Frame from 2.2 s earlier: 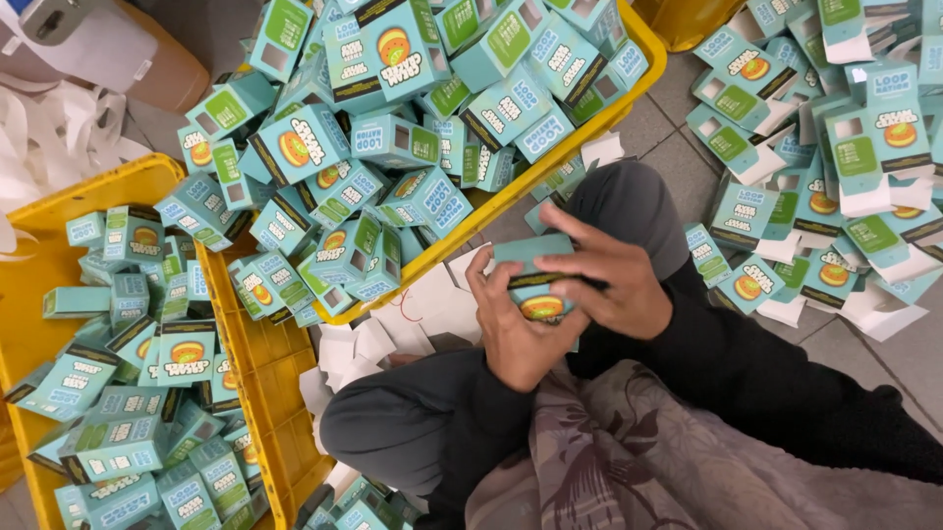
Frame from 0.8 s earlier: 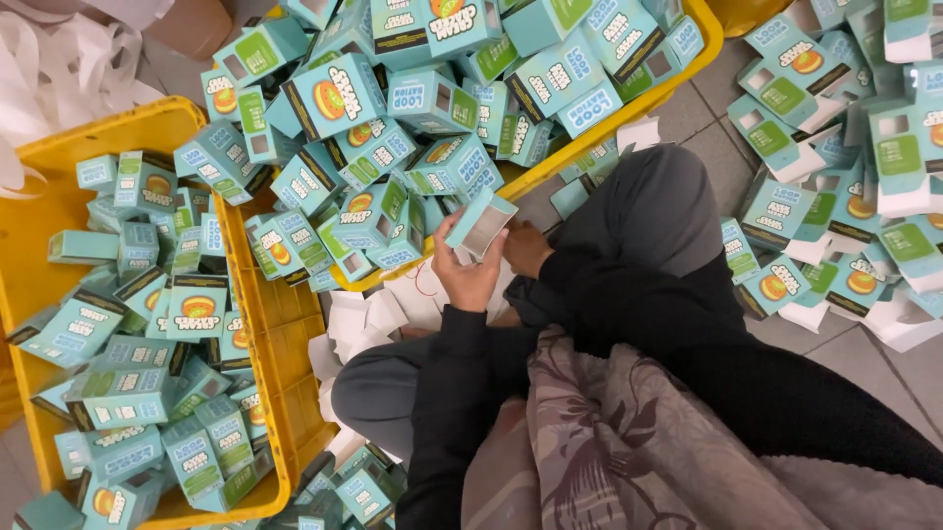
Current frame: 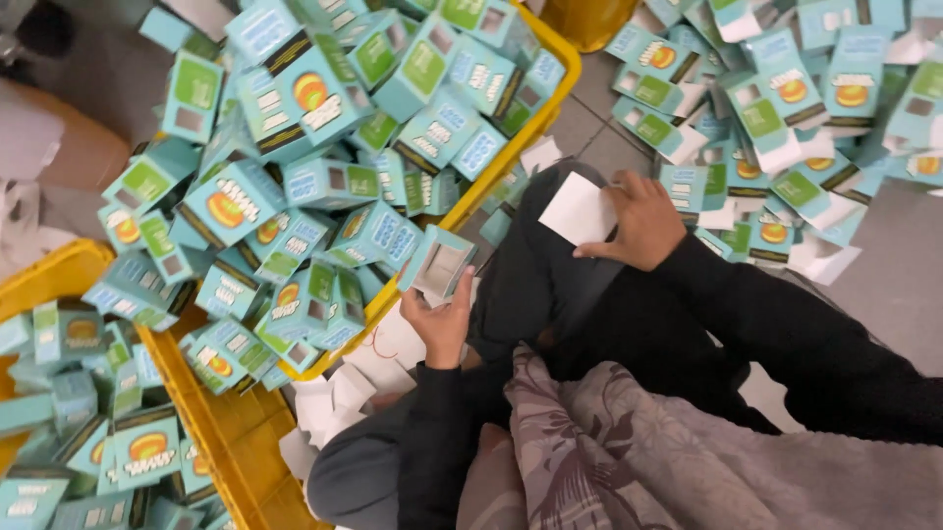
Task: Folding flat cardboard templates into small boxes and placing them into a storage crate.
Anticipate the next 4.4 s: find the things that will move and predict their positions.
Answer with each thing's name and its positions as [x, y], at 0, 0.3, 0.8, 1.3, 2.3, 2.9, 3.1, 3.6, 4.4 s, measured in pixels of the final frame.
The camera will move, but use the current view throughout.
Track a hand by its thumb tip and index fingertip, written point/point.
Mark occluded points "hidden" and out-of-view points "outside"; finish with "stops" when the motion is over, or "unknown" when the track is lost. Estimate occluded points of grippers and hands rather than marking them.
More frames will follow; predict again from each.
teal cardboard box: [438, 265] [490, 233] [485, 236] [493, 238] [494, 234] [499, 236] [492, 237] [493, 245] [473, 235]
white card insert: [578, 209] [584, 215] [587, 203] [592, 198] [534, 240] hidden hidden hidden hidden
left hand: [473, 273]/[426, 260] [514, 250]/[469, 227] [513, 252]/[465, 230] [518, 256]/[476, 232] [513, 251]/[474, 229] [492, 248]/[477, 241] [486, 248]/[468, 237] [483, 253]/[467, 245] [471, 250]/[446, 239]
right hand: [578, 259]/[605, 188] [618, 250]/[573, 188] [591, 234]/[585, 182] [587, 217]/[590, 172] [543, 232]/[533, 224] [513, 247]/[502, 243] [520, 249]/[510, 257] [520, 242]/[535, 278] [493, 229]/[496, 253]

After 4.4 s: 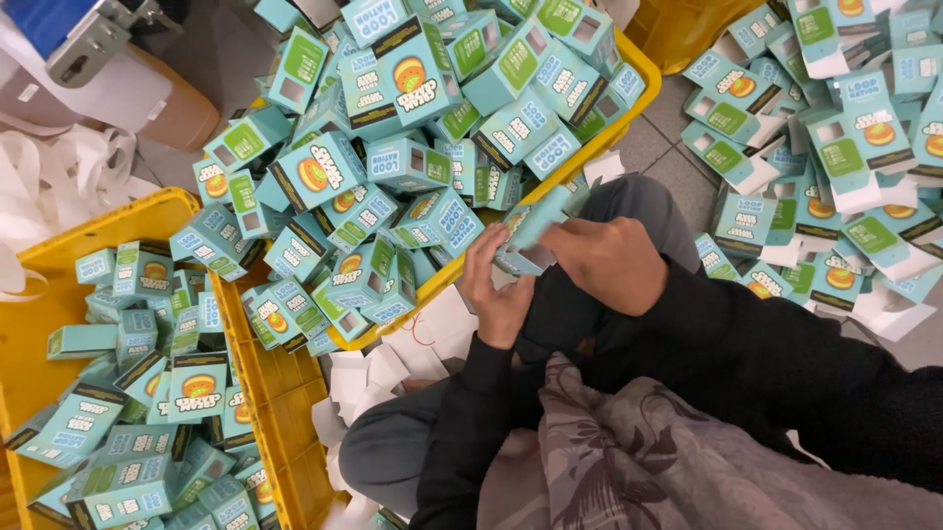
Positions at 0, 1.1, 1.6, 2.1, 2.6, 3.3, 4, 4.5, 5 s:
teal cardboard box: [533, 231] [533, 279] [575, 305] [567, 296] [566, 277] [561, 275] [556, 273] [551, 270] [541, 265]
left hand: [527, 246]/[506, 231] [578, 327]/[466, 275] [597, 340]/[545, 287] [591, 325]/[538, 266] [598, 305]/[521, 231] [591, 303]/[508, 239] [587, 299]/[499, 235] [583, 297]/[520, 233] [569, 287]/[517, 236]
right hand: [556, 226]/[554, 251] [607, 314]/[608, 251] [596, 291]/[583, 296] [598, 265]/[589, 269] [597, 246]/[577, 228] [577, 249]/[573, 233] [572, 266]/[556, 239] [585, 253]/[579, 222] [571, 245]/[575, 245]

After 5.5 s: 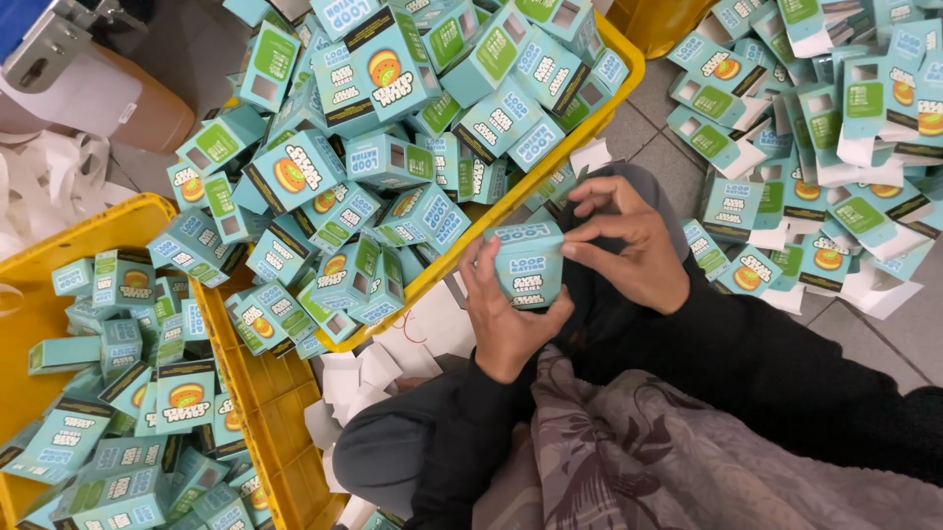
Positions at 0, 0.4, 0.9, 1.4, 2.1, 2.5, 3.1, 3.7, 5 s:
teal cardboard box: [528, 264] [531, 268] [541, 272] [547, 277] [550, 275] [550, 275] [565, 284] [552, 282] [542, 292]
left hand: [562, 288]/[495, 232] [566, 291]/[497, 230] [574, 295]/[504, 232] [575, 300]/[531, 242] [581, 297]/[522, 246] [580, 299]/[530, 246] [584, 312]/[532, 246] [585, 299]/[527, 230] [572, 310]/[530, 290]
right hand: [559, 250]/[557, 239] [564, 251]/[562, 240] [566, 250]/[563, 238] [563, 259]/[554, 250] [559, 277]/[562, 252] [559, 275]/[563, 253] [582, 264]/[565, 254] [555, 255]/[554, 251] [571, 283]/[561, 274]

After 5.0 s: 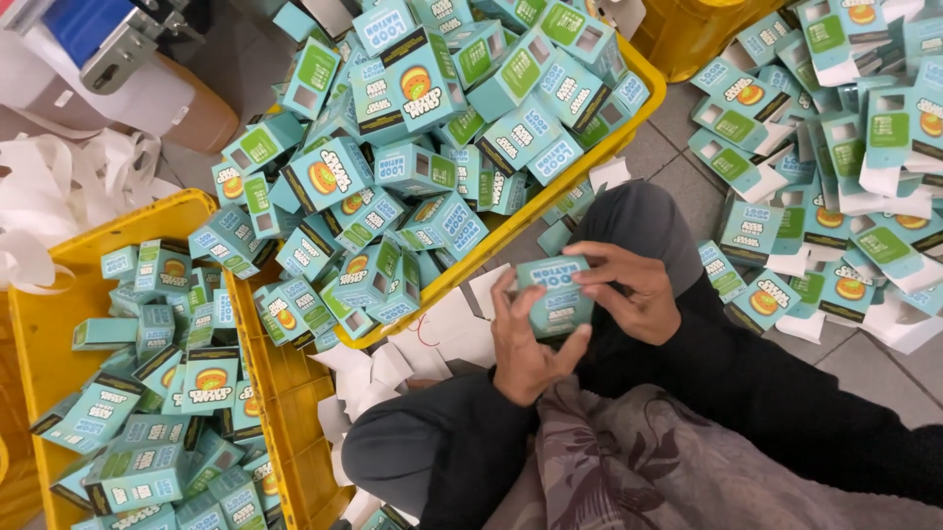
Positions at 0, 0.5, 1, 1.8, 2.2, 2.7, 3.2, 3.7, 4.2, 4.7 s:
teal cardboard box: [556, 294] [310, 352] [163, 435] [228, 447] stops
teal cardboard box: [732, 166] [732, 166] [734, 162] [796, 148] [579, 331] [583, 311] [571, 272] [574, 294] [571, 304] [559, 287]
left hand: [585, 313]/[543, 291] [336, 362]/[286, 376] [209, 400]/[123, 441] [508, 304]/[481, 274] [560, 379]/[576, 294] [592, 353]/[599, 288] [577, 280]/[539, 248] [570, 288]/[542, 240] [554, 286]/[536, 245] [574, 295]/[506, 230]
right hand: [584, 288]/[575, 278] [645, 227]/[649, 184] [740, 199]/[751, 174] [815, 185]/[818, 185] [626, 300]/[619, 301] [620, 248]/[608, 244] [588, 257]/[584, 202] [625, 207]/[599, 166] [589, 249]/[587, 272] [588, 249]/[580, 208]

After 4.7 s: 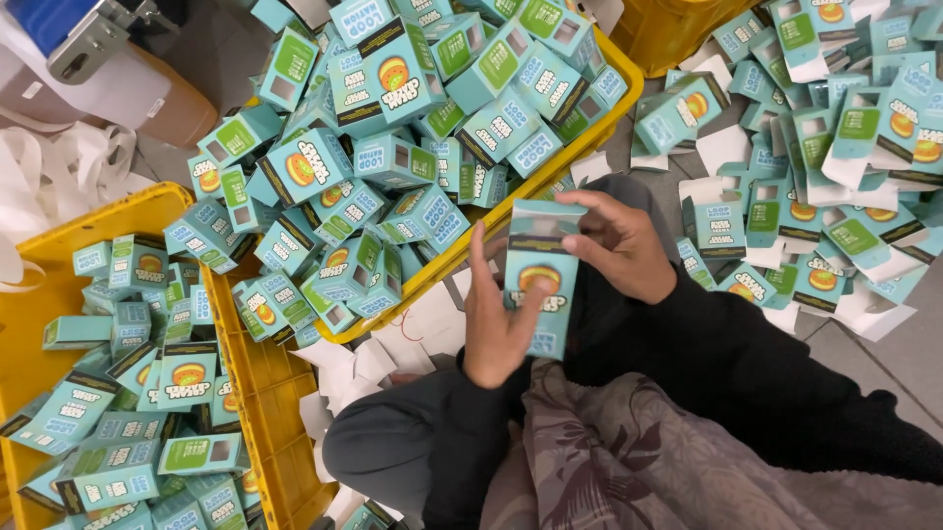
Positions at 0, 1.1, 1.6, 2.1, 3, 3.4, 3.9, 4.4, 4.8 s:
teal cardboard box: [541, 280] [551, 272] [549, 270] [542, 270] [595, 272] [553, 270] [445, 247] stops
white card insert: hidden hidden hidden hidden hidden hidden hidden [492, 287] [633, 192]
left hand: [556, 288]/[487, 224] [583, 297]/[509, 230] [577, 297]/[505, 231] [572, 294]/[506, 235] [557, 328]/[525, 230] [568, 292]/[526, 258] [495, 260]/[430, 244] stops
right hand: [570, 242]/[561, 201] [572, 245]/[563, 235] [581, 239]/[563, 237] [557, 279]/[546, 235] [580, 223]/[570, 220] [551, 279]/[548, 270] [492, 293]/[490, 275] [504, 298]/[487, 247] [623, 240]/[631, 156]

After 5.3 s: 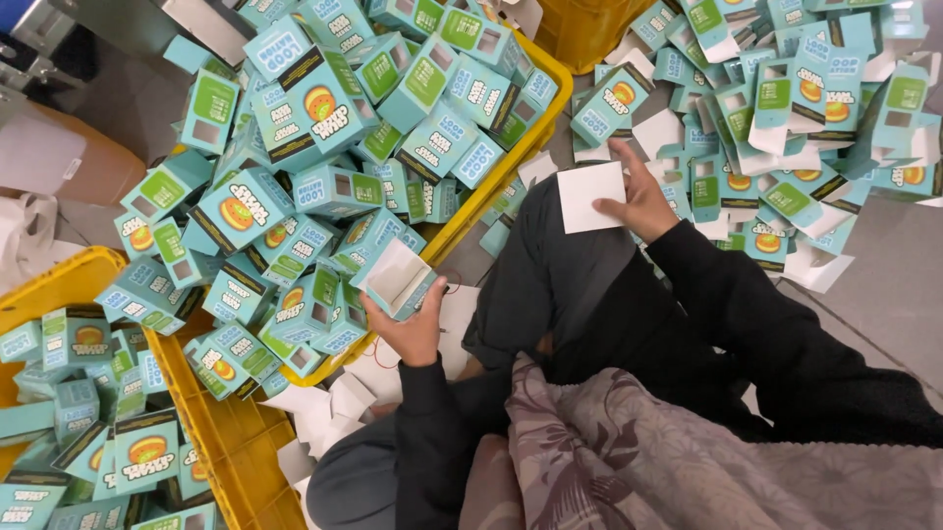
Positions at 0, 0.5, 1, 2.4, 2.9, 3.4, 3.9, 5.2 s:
teal cardboard box: [393, 275] [388, 276] [389, 274] [464, 266] [471, 266] [485, 264] [475, 265] [464, 281]
white card insert: [591, 197] [597, 214] [592, 213] [479, 269] hidden hidden hidden hidden
left hand: [449, 278]/[381, 271] [447, 278]/[379, 272] [446, 277]/[376, 271] [479, 285]/[437, 264] [467, 279]/[448, 264] [463, 280]/[462, 263] [491, 280]/[446, 260] [480, 297]/[448, 275]
right hand: [600, 199]/[611, 146] [607, 194]/[603, 193] [593, 234]/[596, 207] [494, 271]/[469, 272] [478, 262]/[504, 278] [489, 269]/[482, 253] [489, 266]/[470, 262] [489, 288]/[487, 283]

